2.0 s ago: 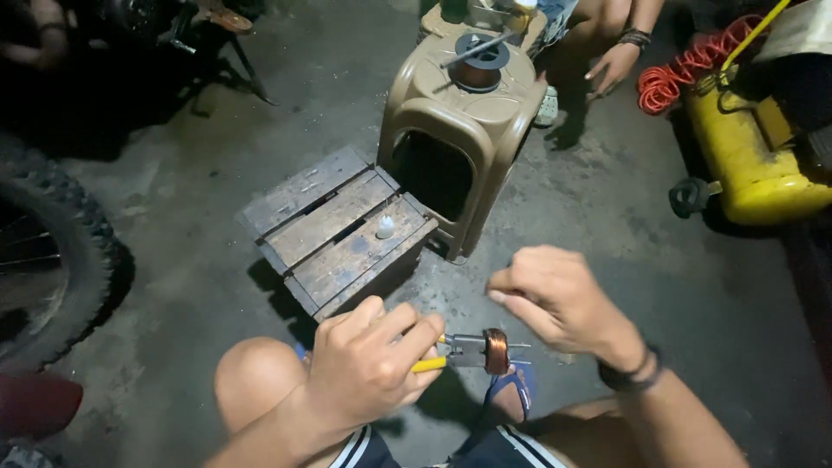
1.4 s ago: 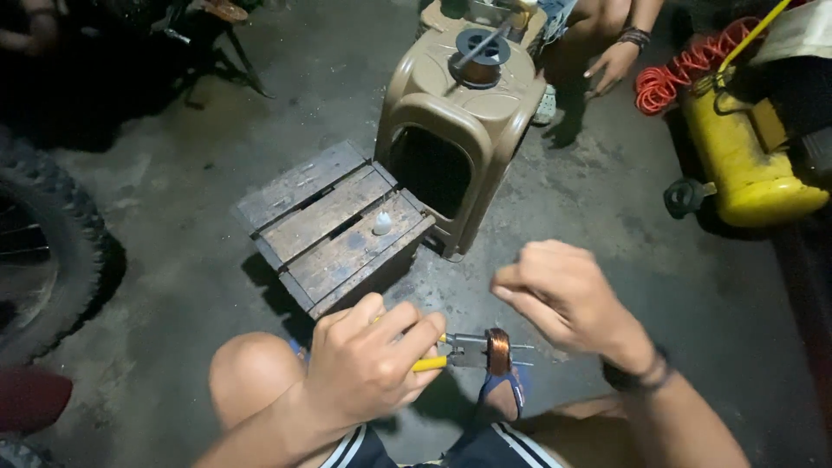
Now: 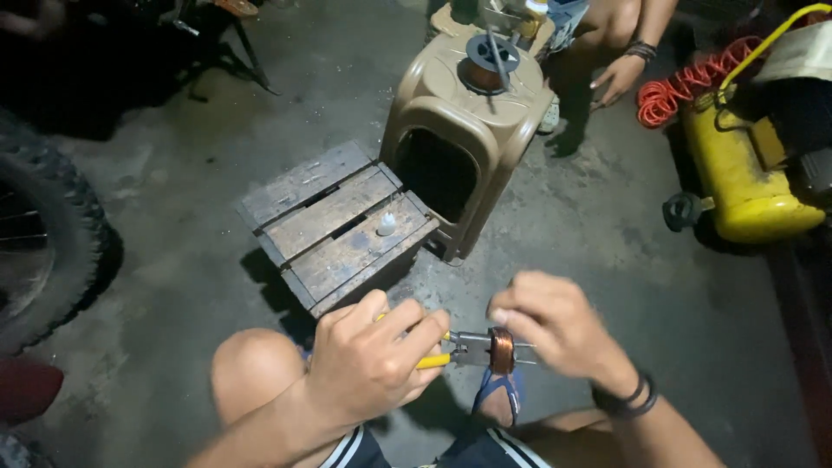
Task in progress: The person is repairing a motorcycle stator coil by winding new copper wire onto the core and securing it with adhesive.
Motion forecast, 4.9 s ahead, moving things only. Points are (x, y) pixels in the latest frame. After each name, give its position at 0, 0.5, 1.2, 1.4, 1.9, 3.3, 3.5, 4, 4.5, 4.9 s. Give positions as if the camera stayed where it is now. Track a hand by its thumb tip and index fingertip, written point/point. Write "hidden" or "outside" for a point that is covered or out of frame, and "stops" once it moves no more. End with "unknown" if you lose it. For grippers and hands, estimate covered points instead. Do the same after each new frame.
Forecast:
copper-wound stator coil: (501, 351) (502, 355) (499, 354) (490, 340) (498, 353) (493, 337) (494, 340) (489, 334) (490, 337) (499, 353)
thin copper wire strand: (494, 320) (504, 315) (491, 315) (480, 376) (486, 325) (479, 372) (512, 371) (488, 376) (495, 364) (498, 301)
left hand: (431, 329)/(436, 325) (428, 335)/(437, 328) (426, 334)/(435, 327) (409, 325)/(423, 319) (426, 334)/(430, 328) (411, 324)/(427, 317) (418, 331)/(431, 318) (413, 321)/(427, 313) (414, 327)/(427, 313) (431, 339)/(438, 324)
right hand: (494, 313)/(495, 317) (508, 308)/(509, 312) (495, 310)/(491, 316) (482, 384)/(484, 393) (495, 323)/(488, 329) (491, 373)/(483, 392) (533, 427)/(525, 383) (494, 398)/(493, 401) (490, 342)/(504, 361) (501, 295)/(503, 298)

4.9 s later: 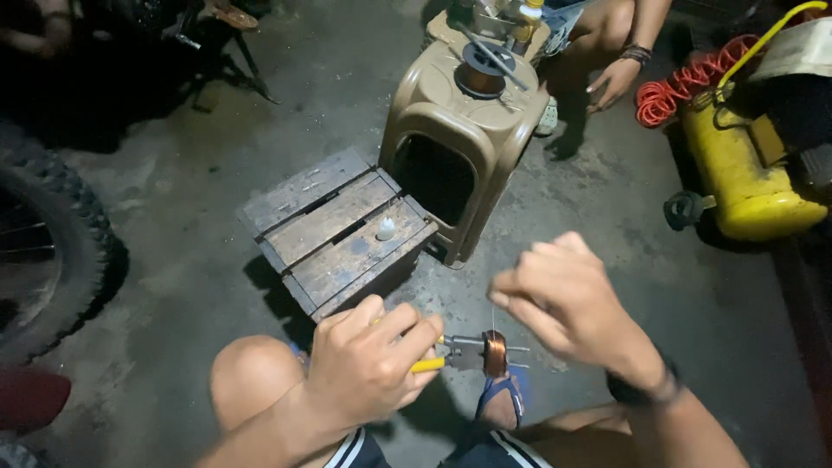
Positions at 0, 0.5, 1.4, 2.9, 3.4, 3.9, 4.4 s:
yellow-handled pliers: (443, 352) (439, 343) (440, 352) (438, 342) (435, 337) (444, 346) (450, 350)
copper-wound stator coil: (494, 354) (488, 344) (491, 353) (486, 342) (483, 335) (495, 347) (500, 353)
thin copper wire strand: (493, 303) (504, 358) (477, 329) (493, 375) (478, 368) (482, 314) (506, 307)
left hand: (426, 341)/(433, 326) (415, 333)/(425, 318) (417, 337)/(427, 328) (410, 326)/(424, 320) (420, 316)/(419, 317) (420, 331)/(430, 323) (429, 336)/(437, 325)
right hand: (495, 297)/(498, 299) (530, 404)/(507, 368) (485, 325)/(478, 336) (499, 400)/(499, 395) (481, 369)/(486, 379) (484, 308)/(483, 316) (509, 305)/(513, 306)

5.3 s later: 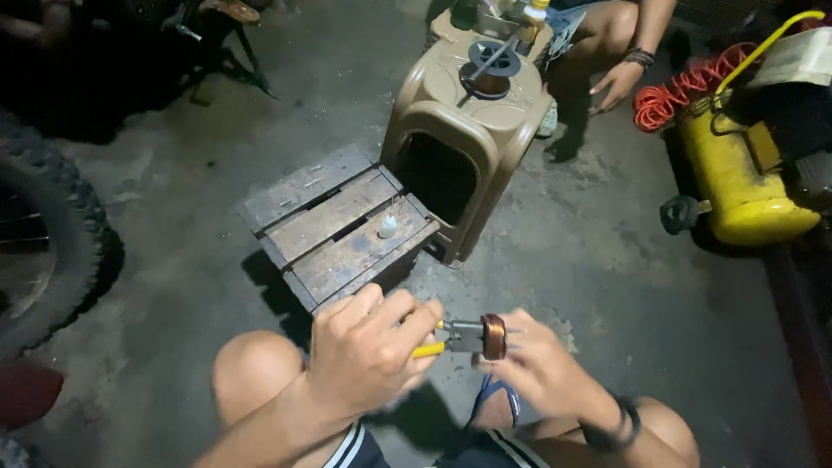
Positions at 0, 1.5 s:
thin copper wire strand: (480, 361) (500, 389)
right hand: (481, 360)/(482, 366) (501, 413)/(510, 408)

